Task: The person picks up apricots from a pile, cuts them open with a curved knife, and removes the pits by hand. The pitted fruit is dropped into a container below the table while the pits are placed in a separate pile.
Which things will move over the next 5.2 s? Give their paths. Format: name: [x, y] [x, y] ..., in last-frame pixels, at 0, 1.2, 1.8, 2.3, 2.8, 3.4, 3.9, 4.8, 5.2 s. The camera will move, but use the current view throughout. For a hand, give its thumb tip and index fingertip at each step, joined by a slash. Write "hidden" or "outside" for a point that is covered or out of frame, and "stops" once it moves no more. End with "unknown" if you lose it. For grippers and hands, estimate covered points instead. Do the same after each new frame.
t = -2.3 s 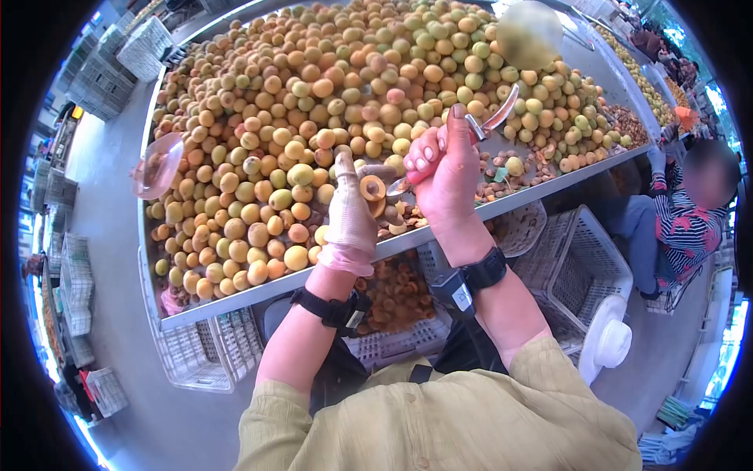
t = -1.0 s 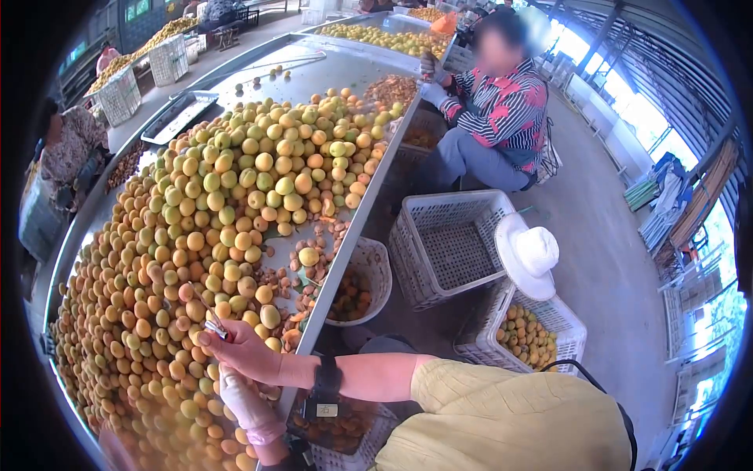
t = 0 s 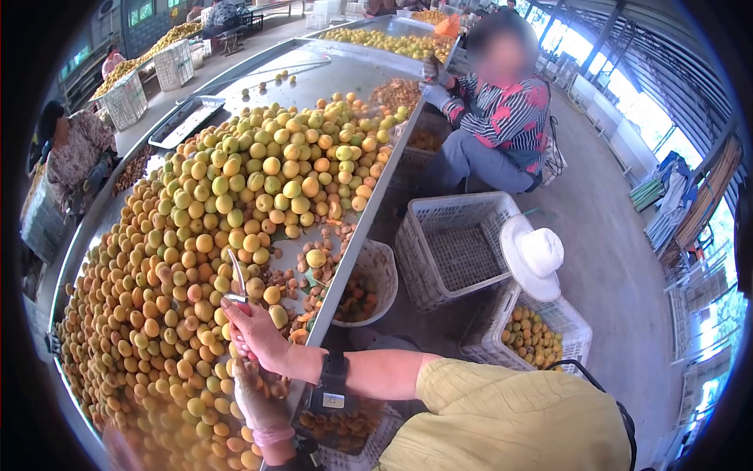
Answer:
curved knife with red handle: [235, 299] [233, 303] [231, 315] [237, 298] [234, 302] [227, 310] [180, 374] outside [239, 337]
handful of cut apricot halves: [261, 379] [260, 378] [239, 414] [220, 448] [220, 467] outside [203, 394] [223, 386] [224, 392]
left hand: [237, 359]/[253, 362] [237, 359]/[256, 362] [240, 361]/[256, 368] [223, 452]/[236, 452] outside outside/[189, 469] [179, 385]/[188, 375] [201, 375]/[208, 365] [228, 379]/[208, 367]
right hand: [225, 299]/[234, 323] [221, 306]/[228, 324] [216, 318]/[223, 330] [233, 313]/[244, 325] [469, 336]/[470, 337] [217, 326]/[219, 331] [171, 403]/[167, 390] outside/[152, 468] [225, 336]/[236, 358]

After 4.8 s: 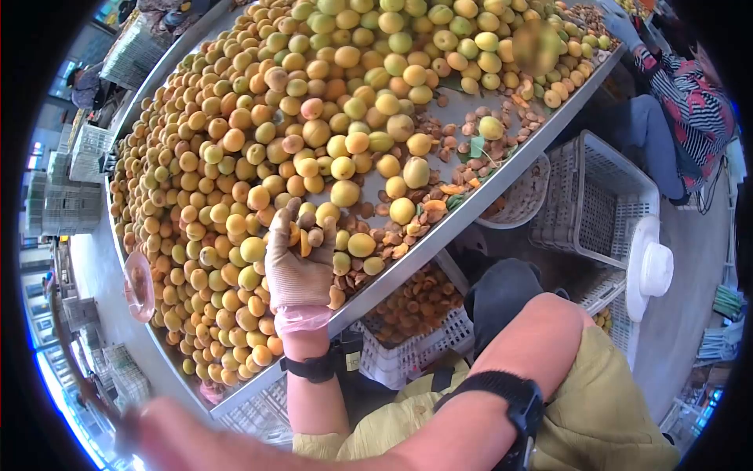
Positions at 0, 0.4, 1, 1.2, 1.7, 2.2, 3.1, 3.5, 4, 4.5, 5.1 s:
curved knife with red handle: [127, 430] [373, 185] [319, 180] [381, 184] [360, 155] [409, 132] [412, 128] [419, 122] [400, 140] [358, 147] [402, 131]
handful of cut apricot halves: [302, 239] [302, 249] [287, 246] [296, 249] [310, 237] [318, 240] [333, 247] [343, 236] [355, 234] [364, 236] [364, 239]
left hand: [278, 217]/[295, 205] [316, 234]/[293, 209] [261, 226]/[273, 210] [262, 226]/[281, 216] [294, 220]/[305, 206] [289, 218]/[312, 212] [301, 216]/[331, 212] [366, 238]/[320, 206] [309, 208]/[365, 205] [335, 210]/[357, 218] [341, 207]/[356, 214]
right hand: outside/[135, 396] [350, 176]/[351, 214] [293, 201]/[305, 214] [353, 187]/[356, 206] [329, 156]/[337, 180] [386, 127]/[382, 158] [390, 117]/[388, 161] [401, 118]/[396, 160] [374, 128]/[380, 177] [329, 155]/[348, 189] [393, 113]/[386, 155]

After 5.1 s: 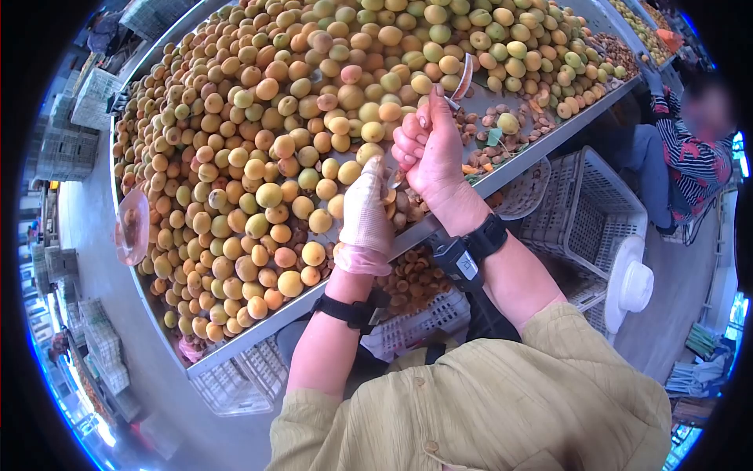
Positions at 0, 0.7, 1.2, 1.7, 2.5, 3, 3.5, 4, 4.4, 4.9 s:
curved knife with red handle: [447, 104] [425, 117] [421, 116] [401, 106] [445, 91] [393, 123] [442, 97] [365, 194] [397, 127] [375, 149]
handful of cut apricot halves: [389, 195] [393, 200] [392, 197] [353, 184] [346, 170] [342, 166] [302, 188] [265, 197] [329, 194] [365, 194]
yellow apricot: hidden hidden hidden hidden hidden hidden hidden hidden [380, 145] [362, 162]
left hand: [374, 162]/[385, 172] [373, 164]/[389, 177] [373, 163]/[391, 176] [317, 149]/[365, 166] [312, 151]/[346, 144] [324, 158]/[336, 143] [271, 169]/[293, 169] [270, 179]/[257, 168] [312, 162]/[326, 150] [363, 158]/[385, 150]
right hand: [442, 88]/[429, 121] [404, 111]/[402, 149] [399, 112]/[401, 151] [377, 114]/[385, 131] [399, 105]/[400, 115] [363, 146]/[362, 142] [417, 109]/[420, 115] [381, 209]/[375, 195] [378, 163]/[393, 128] [368, 178]/[376, 150]

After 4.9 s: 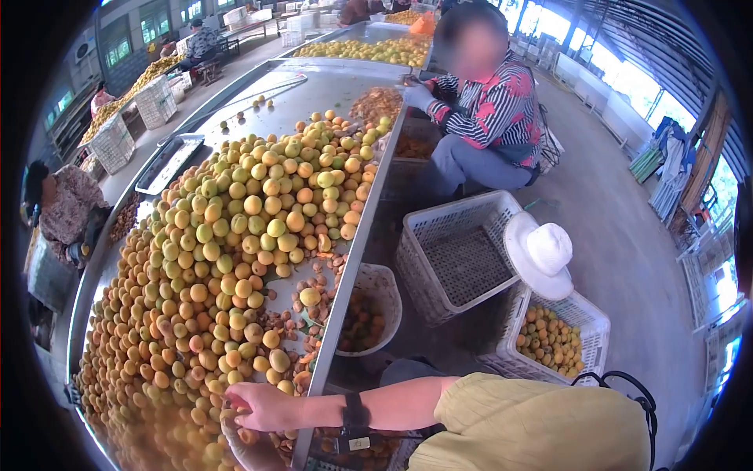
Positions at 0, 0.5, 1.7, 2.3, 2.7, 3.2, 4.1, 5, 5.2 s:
curved knife with red handle: [232, 404] [245, 339] [284, 269] [321, 188] [332, 183] [286, 237] [371, 173] [203, 402] [205, 421]
handful of cut apricot halves: [247, 433] [251, 436] [264, 433] [261, 432] [269, 429] [259, 431] [262, 430] hidden hidden
yellow apricot: [231, 417] [232, 422] [248, 417] [243, 418] [253, 414] [242, 416] [244, 416] [198, 434] [193, 445]
left hand: [227, 417]/[239, 399] [220, 423]/[232, 412] [236, 422]/[245, 407] [233, 418]/[245, 410] [243, 416]/[254, 401] [247, 420]/[245, 408] [241, 420]/[236, 402] [201, 440]/[187, 422] [196, 447]/[184, 431]
right hand: [241, 424]/[233, 403] [239, 342]/[234, 354] [285, 252]/[274, 264] [333, 191]/[297, 192] [350, 181]/[313, 182] [267, 244]/[271, 253] [381, 177]/[343, 173] [202, 411]/[211, 408] [205, 432]/[218, 424]

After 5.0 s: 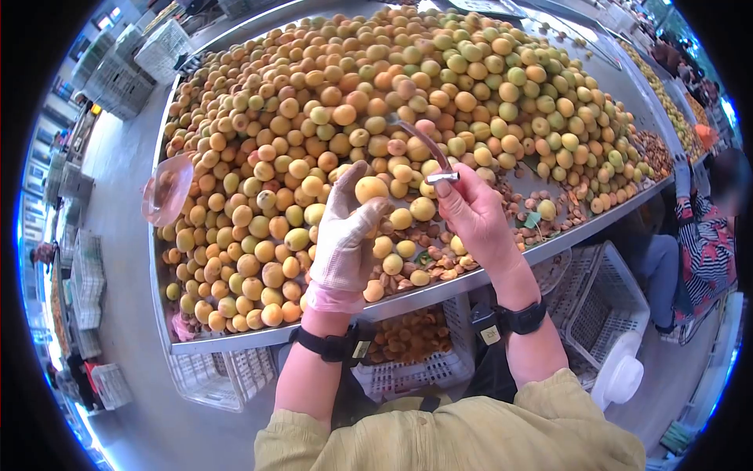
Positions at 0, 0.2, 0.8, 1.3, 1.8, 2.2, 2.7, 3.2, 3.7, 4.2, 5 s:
curved knife with red handle: [444, 177] [413, 192] [397, 219] [408, 218] [393, 219] [402, 225] [389, 219] [416, 208] [416, 203] [419, 210] [421, 213]
yellow apricot: [372, 191] [351, 193] [334, 204] [348, 204] [356, 205] [355, 198] [366, 198] [330, 189] [401, 248] [355, 226] hidden
yellow apricot: hidden hidden hidden hidden hidden hidden hidden hidden [410, 219] [360, 197] [371, 202]
left hand: [378, 200]/[365, 169] [365, 200]/[353, 172] [357, 215]/[333, 183] [355, 208]/[351, 186] [358, 208]/[360, 191] [345, 200]/[354, 181] [353, 199]/[367, 187] [311, 188]/[328, 185] [396, 216]/[411, 201] [336, 197]/[355, 179] [379, 210]/[369, 177]
right hand: [439, 182]/[434, 190] [405, 200]/[414, 208] [385, 231]/[408, 231] [397, 231]/[418, 231] [386, 234]/[400, 231] [400, 239]/[407, 237] [384, 234]/[393, 226] [411, 220]/[420, 222] [401, 232]/[422, 191] [411, 218]/[423, 226] [416, 229]/[428, 225]

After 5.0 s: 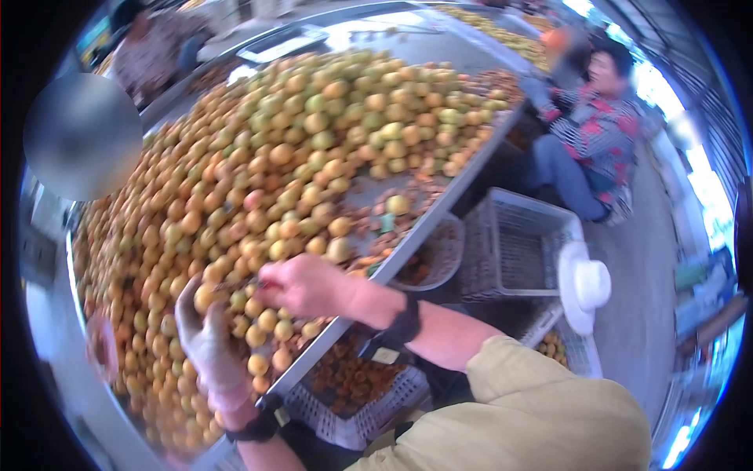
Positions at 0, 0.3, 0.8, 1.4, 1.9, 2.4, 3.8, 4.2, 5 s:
curved knife with red handle: [259, 283] [253, 291] [259, 293] [261, 297] [258, 300] [256, 301] [249, 282] [274, 277] [241, 285]
yellow apricot: [209, 298] [225, 295] [233, 297] [228, 295] [218, 294] [222, 294] [237, 305] hidden hidden
left hand: [213, 303]/[203, 278] [218, 296]/[227, 283] [225, 295]/[236, 290] [216, 301]/[229, 278] [200, 300]/[218, 280] [206, 302]/[216, 286] [234, 292]/[241, 290] [250, 290]/[263, 290] [209, 288]/[227, 292]
right hand: [260, 298]/[273, 288] [255, 307]/[274, 302] [263, 308]/[273, 303] [268, 314]/[281, 306] [259, 314]/[269, 307] [257, 313]/[267, 302] [243, 291]/[257, 285] [265, 290]/[278, 290] [229, 295]/[243, 294]

